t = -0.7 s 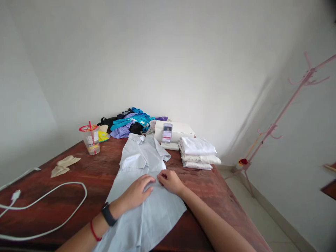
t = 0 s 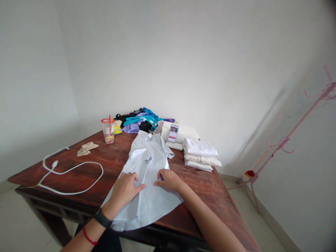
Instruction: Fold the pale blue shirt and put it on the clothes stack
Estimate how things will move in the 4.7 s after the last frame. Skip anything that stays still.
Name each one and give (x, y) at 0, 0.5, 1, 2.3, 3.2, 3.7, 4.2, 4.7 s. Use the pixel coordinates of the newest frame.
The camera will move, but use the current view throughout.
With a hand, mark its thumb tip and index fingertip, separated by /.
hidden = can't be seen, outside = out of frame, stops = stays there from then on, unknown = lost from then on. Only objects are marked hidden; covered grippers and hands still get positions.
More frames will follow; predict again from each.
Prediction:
pale blue shirt: (145, 178) (142, 191) (138, 197) (148, 191) (151, 207) (152, 209) (153, 197) (152, 202)
left hand: (142, 183)/(137, 183) (115, 180)/(107, 187) (106, 184)/(106, 176) (128, 150)/(126, 153) (148, 161)/(145, 158) (147, 164)/(145, 164) (149, 147)/(145, 144) (156, 164)/(158, 157)
right hand: (154, 186)/(159, 180) (162, 203)/(167, 203) (177, 182)/(176, 179) (204, 168)/(201, 169) (178, 166)/(178, 163) (173, 165)/(174, 167) (176, 153)/(177, 150) (157, 166)/(158, 157)

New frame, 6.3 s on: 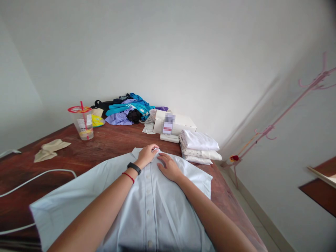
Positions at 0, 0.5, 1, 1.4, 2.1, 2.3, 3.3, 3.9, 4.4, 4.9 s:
pale blue shirt: (148, 203) (149, 203) (149, 203) (149, 204) (149, 206) (149, 205) (148, 205) (148, 212) (145, 222) (146, 215)
left hand: (158, 149)/(159, 149) (158, 149)/(159, 150) (158, 150)/(159, 150) (158, 150)/(159, 150) (158, 149)/(159, 150) (158, 149)/(159, 150) (157, 150)/(158, 149) (178, 177)/(176, 171) (184, 201)/(184, 180) (186, 201)/(185, 186)

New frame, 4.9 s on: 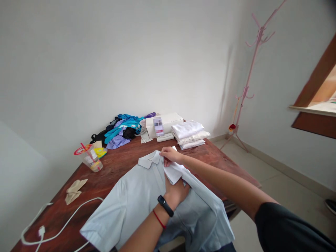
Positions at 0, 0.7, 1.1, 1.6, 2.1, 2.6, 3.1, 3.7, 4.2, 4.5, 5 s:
left hand: (191, 179)/(188, 169) (174, 183)/(174, 181) (170, 155)/(170, 149) (170, 155)/(172, 152) (170, 160)/(170, 151) (165, 162)/(167, 159) (177, 166)/(177, 159) (178, 170)/(176, 157) (184, 178)/(177, 159) (180, 185)/(173, 156) (182, 168)/(175, 167)
right hand: (158, 154)/(162, 156) (171, 148)/(173, 151) (170, 152)/(171, 154) (169, 153)/(169, 156) (170, 156)/(170, 157) (170, 157)/(170, 159) (171, 151)/(170, 152) (166, 160)/(164, 162) (167, 156)/(166, 158) (169, 154)/(169, 155) (170, 152)/(169, 153)

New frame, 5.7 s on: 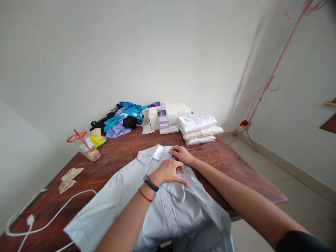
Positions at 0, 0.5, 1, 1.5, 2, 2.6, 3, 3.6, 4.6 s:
left hand: (190, 188)/(181, 175) (187, 196)/(180, 178) (182, 165)/(175, 168) (175, 162)/(171, 152) (167, 166)/(170, 156) (169, 154)/(170, 153) (193, 203)/(184, 181) (174, 192)/(187, 184) (119, 214)/(118, 208)
right hand: (170, 153)/(171, 155) (170, 152)/(171, 155) (171, 150)/(171, 152) (173, 145)/(173, 148) (171, 151)/(172, 154) (171, 154)/(170, 155) (171, 152)/(172, 154) (172, 150)/(172, 153) (166, 172)/(162, 159)

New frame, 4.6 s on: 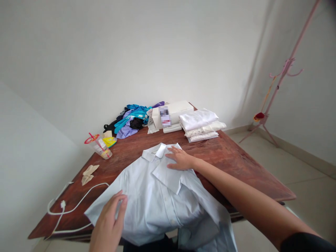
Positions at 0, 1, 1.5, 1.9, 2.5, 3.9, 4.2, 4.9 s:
left hand: (125, 202)/(126, 198) (105, 214)/(93, 216) (105, 205)/(97, 199) (146, 195)/(153, 184) (131, 213)/(134, 193) (163, 192)/(161, 177) (148, 207)/(144, 192) (136, 222)/(133, 212)

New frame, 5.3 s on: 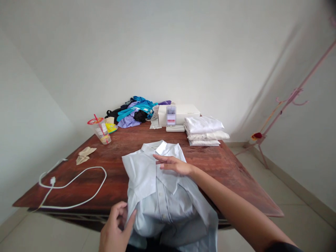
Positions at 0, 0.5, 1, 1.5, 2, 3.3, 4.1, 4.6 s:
pale blue shirt: (162, 193) (163, 194) (164, 194) (163, 190) (163, 190) (156, 173) stops
left hand: (135, 212)/(127, 207) (145, 229)/(142, 219) (147, 247)/(157, 224) (136, 164)/(134, 161) (136, 162)/(132, 163) unknown
right hand: (160, 167)/(153, 155) (159, 167)/(154, 154) (158, 164)/(155, 157) (158, 165)/(155, 161) (177, 151)/(178, 144) (169, 164)/(164, 153) (168, 163)/(165, 157) (167, 167)/(168, 165)

